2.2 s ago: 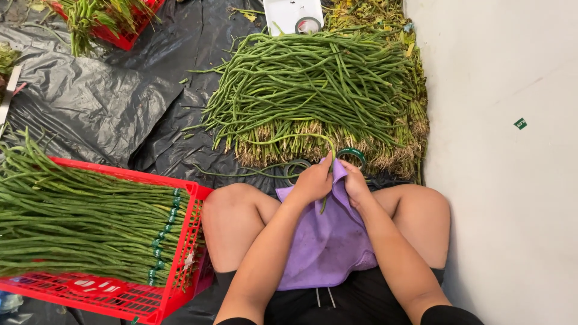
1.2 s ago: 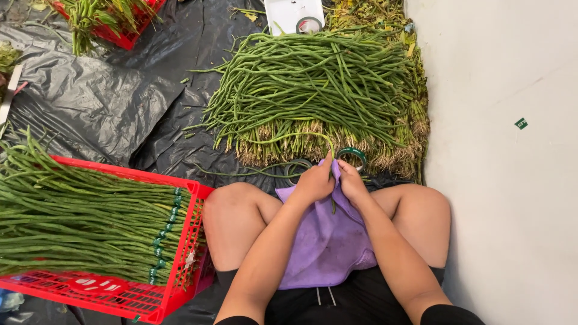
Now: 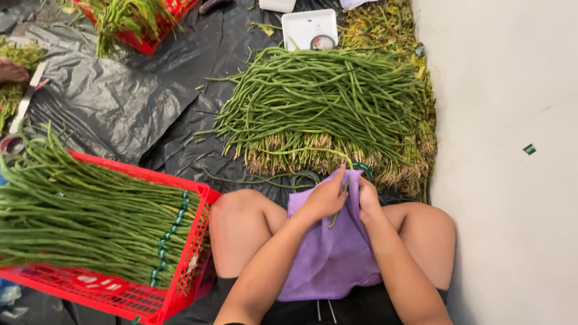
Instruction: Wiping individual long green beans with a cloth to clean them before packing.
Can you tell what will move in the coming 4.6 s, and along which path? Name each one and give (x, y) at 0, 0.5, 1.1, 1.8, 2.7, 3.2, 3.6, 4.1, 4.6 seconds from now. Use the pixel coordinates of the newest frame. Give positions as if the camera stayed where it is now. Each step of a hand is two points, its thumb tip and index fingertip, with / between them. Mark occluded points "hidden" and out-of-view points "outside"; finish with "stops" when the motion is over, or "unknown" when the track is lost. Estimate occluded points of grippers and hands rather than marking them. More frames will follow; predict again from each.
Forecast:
purple cloth: (331, 246) (334, 246) (335, 244) (334, 243) (331, 242) (333, 237) (336, 235) (345, 201) (340, 226)
light green long bean: (340, 153) (350, 148) (355, 151) (357, 168) (351, 175) (358, 193) (360, 214) (344, 249) (302, 185)
left hand: (345, 195)/(343, 167) (337, 208)/(342, 196) (339, 213)/(336, 211) (359, 207)/(352, 211) (348, 197)/(348, 196) (359, 198)/(359, 199) (359, 213)/(360, 215) (343, 252)/(342, 254) (286, 219)/(294, 222)
right hand: (355, 178)/(348, 175) (362, 178)/(357, 175) (366, 172)/(360, 166) (364, 174)/(366, 158) (356, 170)/(358, 157) (367, 170)/(370, 155) (375, 167)/(378, 151) (384, 164)/(381, 152) (380, 160)/(381, 148)

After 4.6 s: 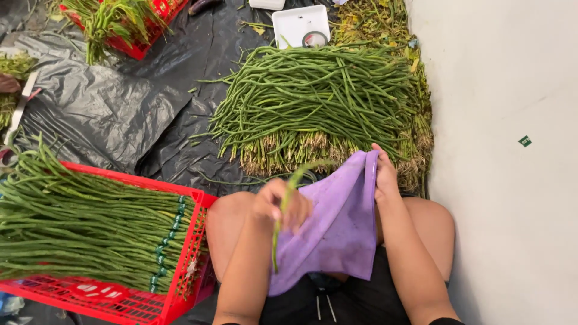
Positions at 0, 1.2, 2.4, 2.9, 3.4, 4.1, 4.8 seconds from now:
purple cloth: (334, 224) (317, 239) (331, 264) stops
light green long bean: (291, 185) (264, 156) (274, 165) (276, 167) (282, 181) (282, 179) (280, 186)
thin dark green long bean: (262, 182) (262, 182) (262, 182) (262, 182) (262, 182) (279, 185) (266, 196)
left hand: (276, 220)/(284, 222) (248, 151)/(250, 148) (261, 156)/(264, 151) (257, 155)/(253, 152) (290, 157)/(269, 151) (330, 189)/(330, 183) (326, 186)/(330, 179)
right hand: (373, 156)/(374, 143) (356, 274)/(349, 262) (324, 192)/(320, 190) (335, 191)/(339, 178) (341, 191)/(346, 181) (335, 189)/(338, 188) (342, 186)/(342, 183)

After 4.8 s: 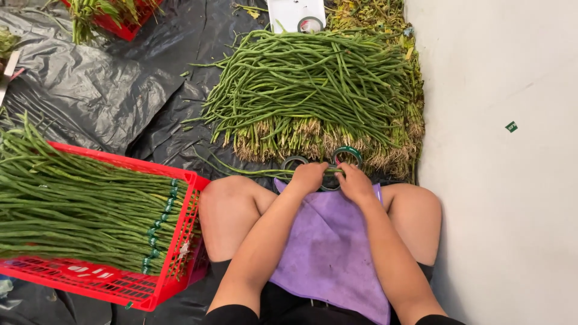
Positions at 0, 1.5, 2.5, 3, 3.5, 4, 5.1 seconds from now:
light green long bean: (275, 173) (285, 175) (282, 175) (283, 176) (284, 176) (286, 180) (282, 177)
thin dark green long bean: (269, 176) (291, 184) (276, 188) (278, 190) (273, 191) (273, 193) (289, 191)
left hand: (322, 174)/(325, 167) (322, 171)/(322, 166) (324, 158)/(314, 160) (327, 162)/(319, 165) (327, 163)/(319, 165) (329, 167)/(323, 171) (324, 150)/(317, 158)
right hand: (338, 174)/(338, 171) (349, 161)/(348, 155) (348, 158)/(348, 155) (346, 158)/(344, 152) (347, 155)/(345, 152) (349, 156)/(347, 152) (351, 151)/(355, 143)

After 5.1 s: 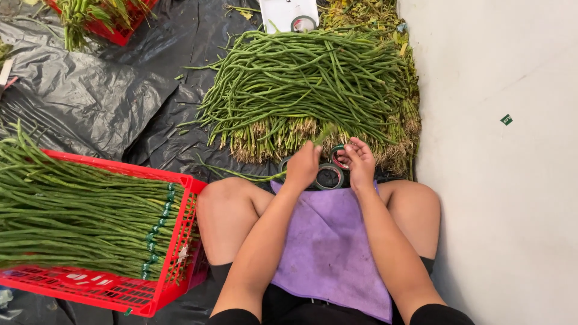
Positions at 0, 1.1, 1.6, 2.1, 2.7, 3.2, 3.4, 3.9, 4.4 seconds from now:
left hand: (320, 147)/(314, 155) (332, 157)/(321, 164) (330, 155)/(322, 164) (329, 155)/(320, 163) (328, 155)/(320, 164) (327, 154)/(320, 164) (327, 154)/(320, 163) (332, 159)/(327, 149) (332, 156)/(325, 159)

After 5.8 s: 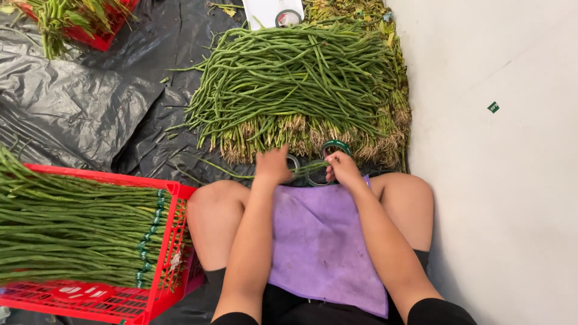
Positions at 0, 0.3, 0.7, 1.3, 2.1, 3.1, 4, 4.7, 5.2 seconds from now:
green long bean: hidden hidden (323, 118) (321, 116) (299, 117) (258, 139) (275, 156) stops
left hand: (289, 176)/(286, 147) (306, 175)/(300, 156) (306, 168)/(301, 155) (305, 168)/(302, 156) (313, 146)/(316, 144) (268, 135)/(255, 126) (320, 156)/(321, 151) (316, 153)/(317, 152) (318, 150)/(319, 149)
right hand: (330, 157)/(325, 160) (341, 162)/(339, 164) (345, 149)/(350, 149) (343, 148)/(347, 137) (318, 156)/(311, 155) (334, 152)/(328, 152) (331, 153)/(323, 151) (331, 150)/(335, 146) (333, 147)/(338, 143)

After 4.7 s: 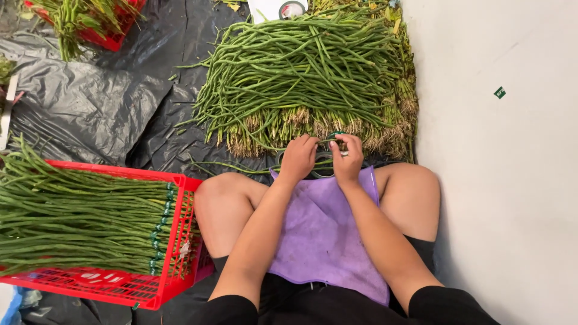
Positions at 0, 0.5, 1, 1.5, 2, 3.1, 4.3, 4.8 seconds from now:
purple cloth: (325, 233) (325, 233) (325, 233) (327, 236) (325, 246) (330, 229) (329, 207) (348, 121)
green long bean: (271, 148) (273, 145) (268, 144) (264, 149) (278, 103) (282, 161) (260, 164) (277, 149)
left hand: (317, 144)/(318, 142) (319, 140)/(320, 139) (312, 137)/(313, 130) (302, 139)/(308, 132) (269, 123)/(273, 116) (324, 164)/(323, 163) (292, 151)/(290, 147) (299, 155)/(295, 150)
right hand: (332, 140)/(336, 136) (333, 137)/(339, 132) (345, 171)/(363, 166) (337, 166)/(340, 176) (314, 226)/(318, 224) (334, 153)/(330, 156) (359, 151)/(350, 140) (421, 114)/(425, 102)

